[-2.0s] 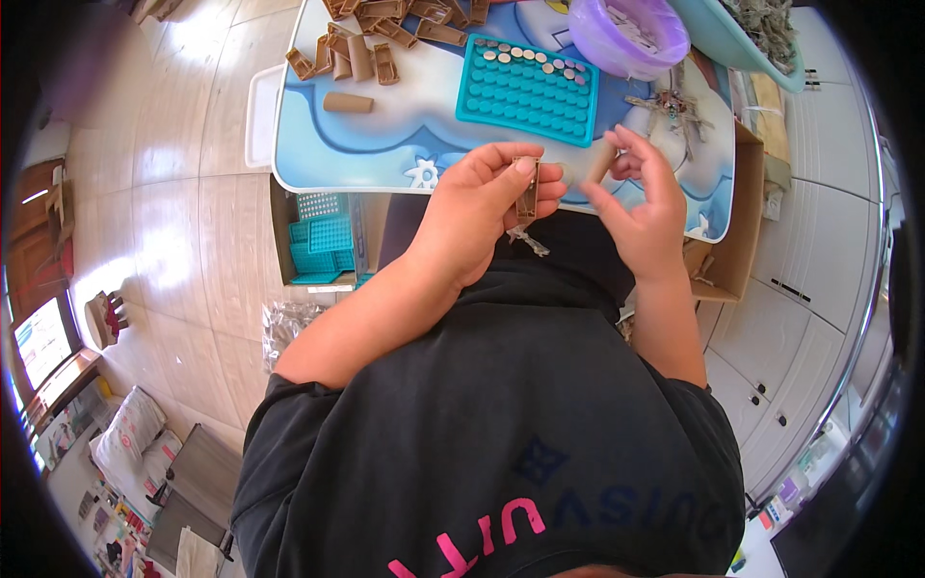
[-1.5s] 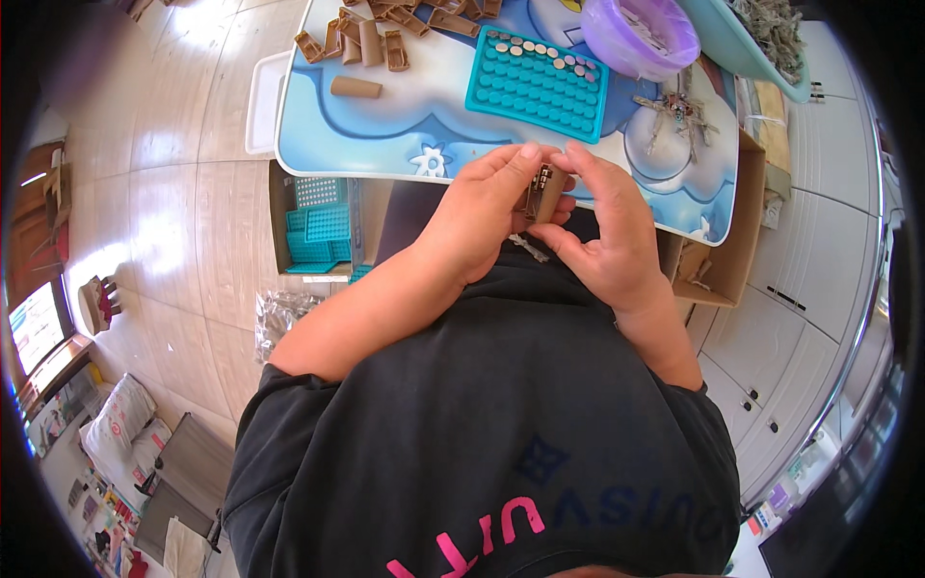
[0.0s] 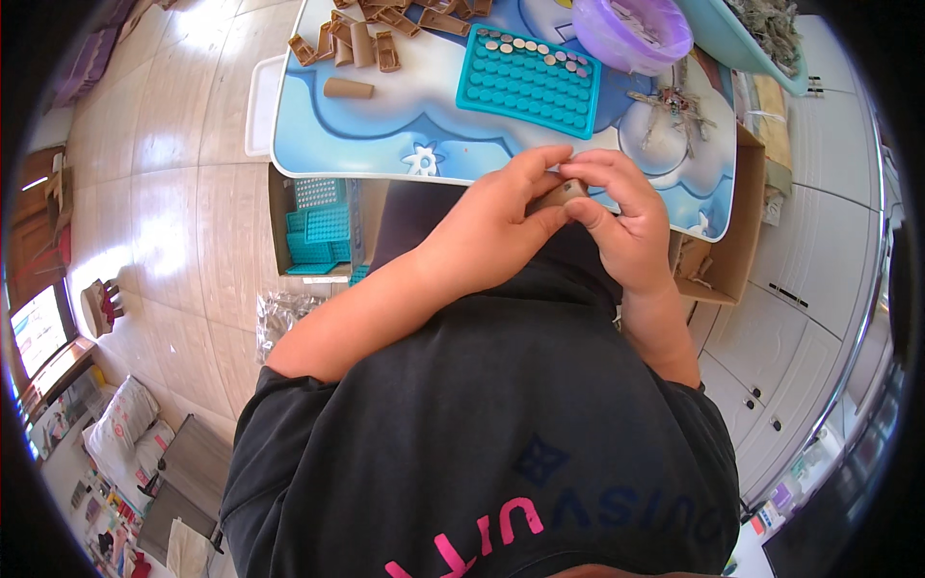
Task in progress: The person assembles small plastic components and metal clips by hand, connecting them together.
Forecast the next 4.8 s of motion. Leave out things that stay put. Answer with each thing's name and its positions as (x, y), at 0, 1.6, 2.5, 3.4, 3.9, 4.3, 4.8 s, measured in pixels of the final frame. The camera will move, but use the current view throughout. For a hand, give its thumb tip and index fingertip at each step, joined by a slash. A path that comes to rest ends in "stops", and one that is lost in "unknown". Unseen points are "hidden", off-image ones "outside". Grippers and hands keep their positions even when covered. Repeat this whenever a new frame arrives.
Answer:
brown plastic casing half with LED string: (554, 199) (541, 185) (552, 190) (546, 192) (551, 207) hidden hidden
brown plastic casing cover: (561, 194) (544, 183) (555, 189) (549, 190) (553, 207) hidden hidden
clear plastic pull tab: hidden (654, 24) (576, 176) (566, 178) hidden hidden hidden
left hand: (569, 208)/(565, 156) (533, 153)/(559, 154) (541, 156)/(574, 162) (541, 161)/(565, 159) (554, 172)/(572, 188) (415, 55)/(390, 36) (398, 58)/(391, 60)
right hand: (565, 209)/(572, 163) (673, 23)/(666, 24) (581, 181)/(593, 176) (569, 180)/(584, 176) (562, 208)/(581, 177) (784, 231)/(770, 216) (739, 243)/(735, 247)

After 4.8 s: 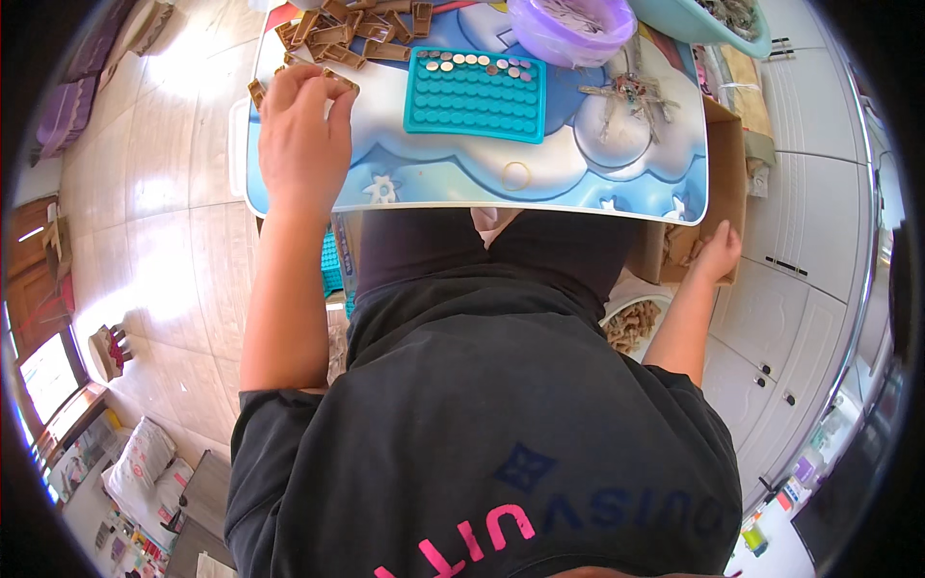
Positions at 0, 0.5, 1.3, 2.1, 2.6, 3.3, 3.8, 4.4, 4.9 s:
brown plastic casing half: (341, 82) (457, 192) hidden (549, 171) hidden hidden hidden hidden hidden
bundled LED wire string: hidden hidden hidden hidden hidden hidden hidden (578, 129) (556, 225)
bundled LED wire string: hidden hidden (598, 154) (608, 172) (613, 204) (617, 181) (612, 183) (630, 165) (630, 165)
left hand: (346, 95)/(340, 98) (431, 149)/(457, 165) (529, 202)/(538, 221) (580, 176)/(566, 171) (599, 128)/(595, 154) (574, 178)/(580, 159) (590, 177)/(587, 169) (567, 150)/(573, 160) (524, 215)/(528, 221)
right hand: (725, 221)/(722, 226) (662, 122)/(669, 123) (632, 169)/(642, 166) (632, 193)/(641, 186) (625, 213)/(634, 208) (645, 192)/(646, 186) (605, 197)/(624, 173) (638, 173)/(658, 151) (572, 242)/(586, 224)

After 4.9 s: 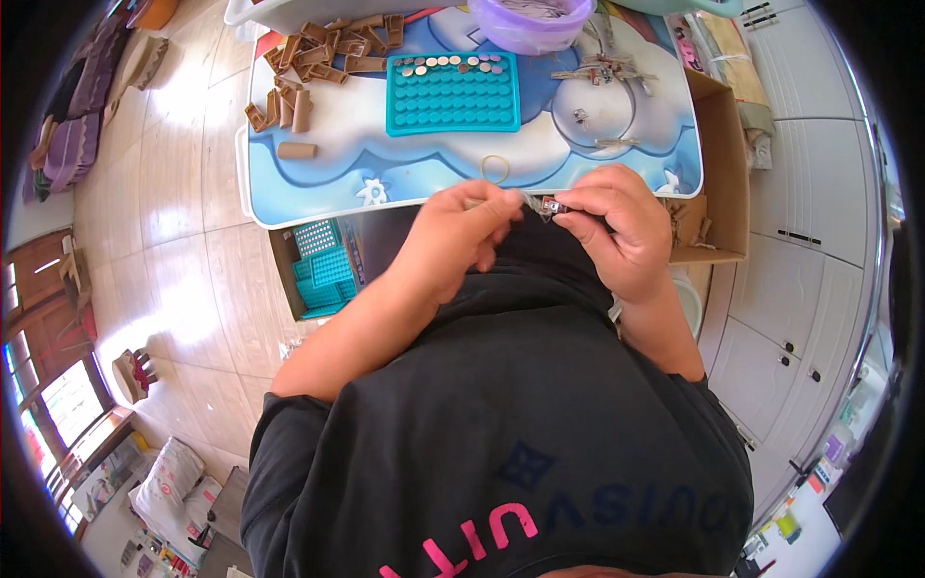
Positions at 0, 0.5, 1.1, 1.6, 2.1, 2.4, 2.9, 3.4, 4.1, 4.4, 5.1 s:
brown plastic casing half: hidden (484, 227) (503, 202) (457, 193) (483, 199) (485, 201) (461, 173) (435, 159) (457, 173) (450, 176) (448, 176)
bundled LED wire string: (541, 207) (506, 256) (488, 251) (472, 247) (479, 257) (473, 260) (481, 225) (486, 227) hidden hidden (461, 218)
left hand: (510, 202)/(516, 207) (521, 225)/(521, 225) (508, 216)/(503, 206) (430, 142)/(478, 148) (458, 169)/(501, 157) (470, 169)/(504, 159) (444, 155)/(452, 142) (408, 142)/(420, 123) (438, 154)/(451, 134) (438, 158)/(450, 148) (427, 152)/(449, 143)
right hand: (556, 220)/(565, 200) (541, 234)/(544, 215) (532, 206)/(536, 193) (517, 196)/(522, 190) (498, 181)/(503, 172) (503, 179)/(505, 168) (471, 230)/(510, 171) (516, 200)/(513, 212) (479, 213)/(480, 192) (470, 219)/(457, 194) (488, 148)/(496, 140)

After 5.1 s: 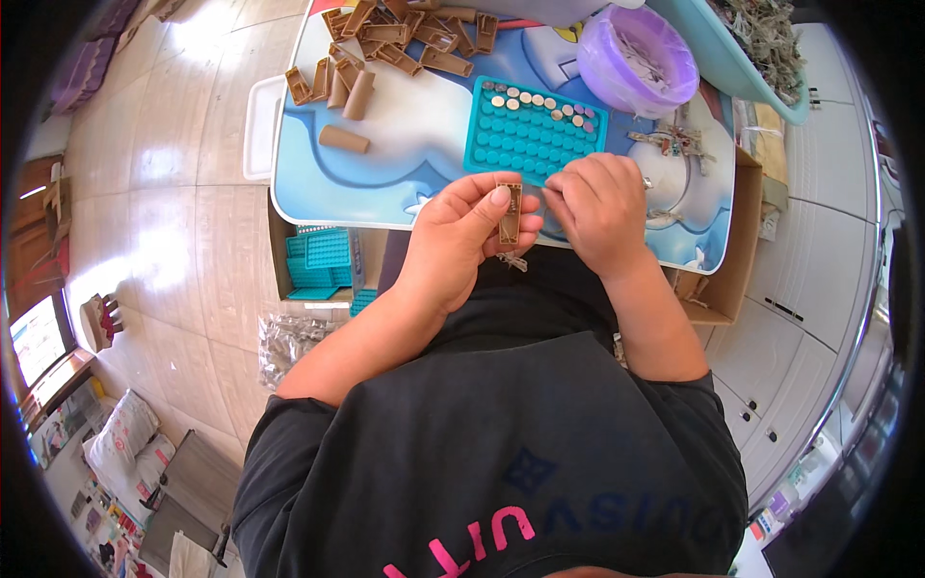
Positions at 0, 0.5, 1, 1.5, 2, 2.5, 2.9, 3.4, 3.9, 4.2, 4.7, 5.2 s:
brown plastic casing half: (510, 214) (521, 209) (520, 208) (514, 202) (513, 203) (514, 199) (512, 204) (472, 209) (480, 238) (485, 229) (485, 220) (511, 230)
brown plastic casing cover: (447, 62) (447, 62) (447, 62) (447, 62) (447, 62) (447, 62) (447, 62) (447, 62) (447, 62) (454, 54) (465, 42) (531, 219)
bundled LED wire string: (515, 262) (523, 260) hidden hidden hidden hidden hidden (478, 254) (479, 271) (484, 271) (491, 271) (522, 288)
brown plastic casing half: (358, 94) (358, 94) (358, 94) (358, 94) (358, 94) (358, 94) (358, 94) (358, 94) (385, 93) (402, 93) stops
brown plastic casing half: (298, 85) (298, 85) (298, 85) (298, 85) (298, 85) (298, 85) (298, 85) (298, 85) (294, 77) (345, 79) stops
silver button battery: (588, 127) (589, 131) (528, 199) hidden hidden hidden hidden hidden hidden hidden hidden hidden
silver button battery: (577, 120) (577, 120) (577, 120) (580, 123) (521, 188) hidden hidden hidden hidden hidden hidden hidden
silver button battery: (549, 103) (549, 103) (549, 103) (549, 103) (549, 103) (551, 107) (516, 181) hidden hidden hidden hidden hidden
left hand: (497, 185)/(517, 177) (511, 179)/(529, 172) (512, 184)/(528, 170) (505, 178)/(520, 164) (506, 178)/(522, 169) (504, 174)/(521, 165) (503, 178)/(521, 171) (466, 181)/(487, 175) (483, 201)/(500, 208) (486, 203)/(505, 203) (485, 196)/(502, 196) (507, 196)/(530, 202)
right hand: (552, 192)/(565, 188) (595, 136)/(601, 132) (536, 205)/(544, 196) (583, 132)/(586, 120) (530, 193)/(542, 184) (561, 123)/(566, 113) (529, 187)/(544, 179) (493, 177)/(497, 165) (298, 156)/(282, 111) (406, 69)/(413, 52) (485, 48)/(498, 40) (535, 253)/(542, 213)

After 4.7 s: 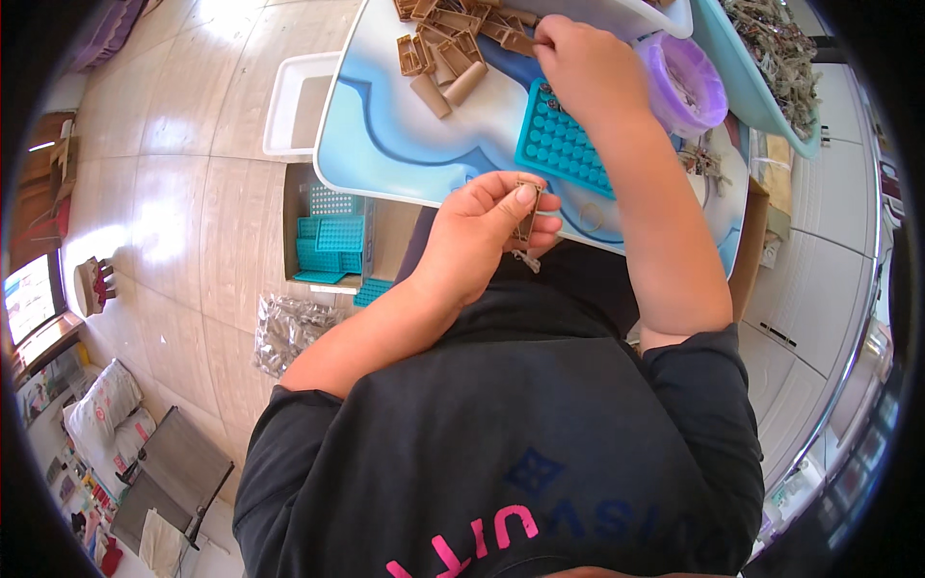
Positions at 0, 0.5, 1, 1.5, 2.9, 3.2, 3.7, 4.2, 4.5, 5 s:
brown plastic casing half: (526, 211) (549, 223) (568, 236) (564, 233) (594, 234) (575, 232) (575, 236) stops
brown plastic casing cover: (520, 43) (572, 213) (585, 239) (575, 234) (597, 230) (577, 229) (577, 234) stops
bundled LED wire string: (528, 260) (554, 279) (561, 286) (552, 278) hidden (537, 285) (540, 283) (555, 285) (562, 287) (566, 292)
clear plastic pull tab: hidden hidden hidden hidden hidden hidden hidden (696, 66) (643, 169) (607, 228)
left hand: (530, 187)/(543, 191) (550, 190)/(569, 199) (567, 195)/(589, 208) (563, 191)/(589, 206) (587, 242)/(585, 231) (577, 216)/(593, 205) (581, 215)/(595, 211) (587, 212)/(600, 215) (572, 205)/(594, 205) (580, 206)/(604, 212)
right hand: (538, 52)/(549, 47) (571, 246)/(584, 208) (566, 272)/(610, 209) (564, 264)/(594, 207) (621, 236)/(618, 212) (681, 139)/(684, 121) (662, 75)/(662, 70) (706, 77)/(701, 59) (667, 169)/(665, 164) (612, 234)/(623, 232)

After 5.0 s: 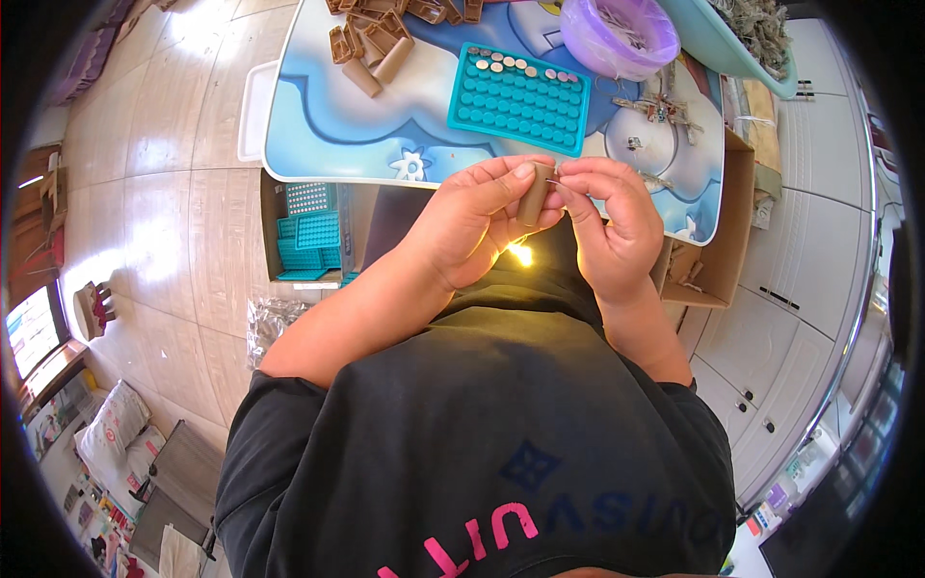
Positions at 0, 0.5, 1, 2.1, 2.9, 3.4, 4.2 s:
brown plastic casing half: (532, 194) (531, 196) (530, 194) (535, 195) (528, 195) (565, 207) hidden
brown plastic casing cover: (535, 194) (534, 196) (533, 194) (538, 195) (531, 194) (567, 204) hidden
bundled LED wire string: (520, 254) (519, 258) (519, 256) (518, 258) (501, 255) hidden hidden
brown plastic casing half: (393, 61) (393, 61) (393, 61) (393, 61) (393, 61) (393, 61) (429, 53)
left hand: (524, 161)/(555, 166) (526, 163)/(554, 166) (526, 165)/(552, 167) (529, 164)/(551, 163) (530, 166)/(547, 164) (553, 216)/(546, 212) (442, 74)/(427, 53)
right hand: (562, 186)/(574, 182) (559, 186)/(571, 176) (561, 187)/(565, 176) (567, 191)/(576, 184) (555, 199)/(566, 190) (595, 200)/(585, 184) (723, 237)/(727, 236)

